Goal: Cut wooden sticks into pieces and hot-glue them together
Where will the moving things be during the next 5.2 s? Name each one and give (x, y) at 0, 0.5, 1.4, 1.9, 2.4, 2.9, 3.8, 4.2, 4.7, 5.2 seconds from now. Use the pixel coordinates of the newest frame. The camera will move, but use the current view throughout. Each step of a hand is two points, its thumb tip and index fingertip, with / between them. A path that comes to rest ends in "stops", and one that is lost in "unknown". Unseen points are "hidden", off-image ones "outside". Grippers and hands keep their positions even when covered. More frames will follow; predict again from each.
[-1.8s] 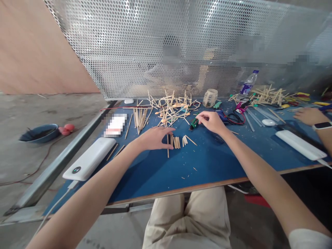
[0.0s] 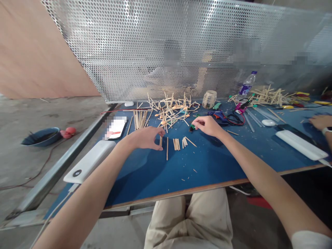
short wooden stick: (174, 145) (174, 145) (174, 145) (174, 145) (174, 145) (174, 144) (175, 143) (174, 143) (174, 141) (172, 135)
short wooden stick: (175, 145) (175, 145) (175, 145) (175, 145) (175, 145) (176, 144) (176, 143) (176, 143) (175, 141) (174, 134)
left hand: (163, 149)/(165, 136) (163, 150)/(165, 136) (165, 150)/(167, 133) (169, 141)/(168, 138) (157, 134)/(161, 136) (184, 154)/(183, 135) (178, 150)/(176, 141) (178, 151)/(174, 140) (176, 148)/(175, 136) (176, 141)/(173, 129)
right hand: (194, 124)/(193, 127) (193, 125)/(193, 128) (192, 126)/(192, 129) (192, 128)/(189, 128) (191, 128)/(189, 130) (185, 141)/(182, 134) (178, 153)/(178, 141) (178, 153)/(179, 141) (178, 153)/(178, 140) (178, 144)/(178, 139)

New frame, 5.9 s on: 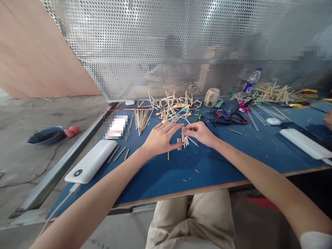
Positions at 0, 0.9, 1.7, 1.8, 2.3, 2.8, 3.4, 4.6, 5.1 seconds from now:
long wooden stick: (168, 155) (168, 155) (168, 155) (168, 155) (168, 155) (168, 155) (168, 155) (168, 155) (171, 148)
short wooden stick: (183, 134) (182, 136) (182, 139) (182, 140) (182, 139) (181, 136) (176, 131) (165, 121) hidden
short wooden stick: (184, 134) (183, 136) (183, 139) (183, 140) (183, 139) (182, 136) (178, 131) (167, 120) hidden
left hand: (183, 143)/(184, 126) (182, 143)/(186, 127) (183, 146)/(188, 132) (183, 146)/(188, 132) (182, 145)/(187, 132) (181, 144)/(185, 126) (177, 138)/(177, 113) (165, 117)/(165, 117) (172, 139)/(169, 144)
right hand: (182, 133)/(182, 135) (182, 135)/(182, 138) (239, 97)/(237, 99) (239, 105)/(237, 107) (225, 118)/(230, 119) (219, 110)/(224, 111) (179, 129)/(180, 132) (182, 138)/(180, 137) (187, 131)/(188, 134)

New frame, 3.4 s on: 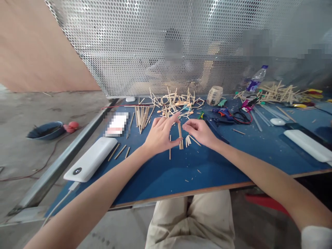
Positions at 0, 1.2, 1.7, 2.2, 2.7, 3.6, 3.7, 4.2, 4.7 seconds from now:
green utility knife: (201, 116) (201, 116) (201, 116) (201, 116) (201, 116) (194, 125) (194, 125) (191, 127) (181, 144)
long wooden stick: (170, 149) (170, 149) (173, 148) (184, 147) (181, 152) stops
short wooden stick: (179, 130) (167, 119) hidden hidden hidden hidden hidden hidden (170, 154)
short wooden stick: (181, 130) (169, 118) hidden hidden hidden hidden hidden hidden hidden
pair of short wooden sticks: hidden (166, 141) (170, 142) (179, 141) (177, 139) stops
left hand: (179, 137)/(180, 112) (168, 115)/(167, 115) (174, 138)/(170, 143) (182, 137)/(179, 140) (183, 136)/(179, 140) (183, 136)/(182, 136) (183, 136)/(182, 135) (175, 143)/(176, 145) (171, 157)/(170, 157)
right hand: (182, 128)/(183, 131) (185, 137)/(182, 136) (189, 130)/(190, 133) (191, 138)/(196, 144) (193, 134)/(197, 138) (198, 125)/(194, 121) (197, 126)/(193, 122) (193, 127)/(188, 126) (187, 144)/(179, 139)

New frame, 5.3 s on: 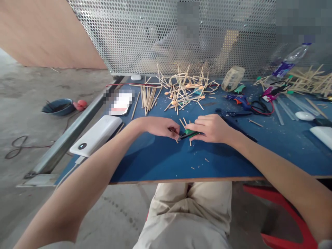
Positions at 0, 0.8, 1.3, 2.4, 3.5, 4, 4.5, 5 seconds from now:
green utility knife: (191, 133) (190, 137) (189, 137) (191, 138) (195, 132) (196, 127) (195, 132) (193, 131)
left hand: (179, 139)/(175, 140) (179, 139)/(170, 138) (177, 140)/(165, 134) (179, 140)/(168, 133) (179, 142)/(170, 134) (178, 127)/(173, 129) (180, 131)/(174, 132) (180, 131)/(173, 131)
right hand: (191, 141)/(187, 129) (194, 138)/(187, 134) (194, 138)/(187, 134) (195, 138)/(187, 134) (196, 136)/(188, 131) (197, 132)/(190, 126) (195, 136)/(190, 131) (194, 135)/(190, 128)

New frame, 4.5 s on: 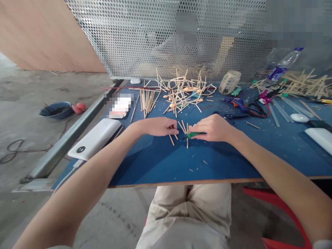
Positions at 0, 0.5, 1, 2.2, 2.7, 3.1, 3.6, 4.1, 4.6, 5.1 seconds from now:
green utility knife: (193, 134) (191, 134) (196, 128) (199, 125) (196, 128) (191, 134) stops
short wooden stick: (175, 136) (176, 136) (176, 129) (182, 129) (177, 137) stops
left hand: (179, 133)/(173, 134) (179, 134)/(172, 134) (182, 139)/(179, 134) (182, 131)/(183, 134) (179, 137)/(179, 137) stops
right hand: (194, 138)/(189, 133) (192, 137)/(188, 131) (196, 134)/(191, 128) (197, 131)/(194, 125) (196, 133)/(191, 126) (196, 136)/(188, 131) (195, 136)/(187, 131) (193, 136)/(187, 132) (194, 136)/(188, 132) (195, 135)/(190, 131)

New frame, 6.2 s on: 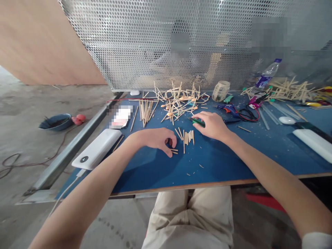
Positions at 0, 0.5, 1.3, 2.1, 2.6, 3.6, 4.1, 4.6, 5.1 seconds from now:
green utility knife: (198, 122) (197, 123) hidden (203, 128) stops
blue hot glue gun: (228, 109) (228, 109) (228, 109) (227, 108) (232, 93) (248, 83) (243, 91) (241, 92) (239, 93)
short wooden stick: (174, 152) (181, 144) (185, 129) (185, 127) stops
short wooden stick: (174, 149) (182, 142) (187, 129) (186, 127) stops
left hand: (173, 156)/(174, 150) (184, 147)/(183, 148) (188, 127)/(189, 126) (189, 127)/(190, 127) (188, 127)/(189, 127) (189, 128)/(190, 128) stops
right hand: (195, 125)/(193, 119) (195, 121)/(192, 121) (185, 135)/(181, 120) (226, 112)/(233, 109) (228, 101)/(230, 101) (238, 87)/(239, 91) (235, 98)/(235, 99) unknown

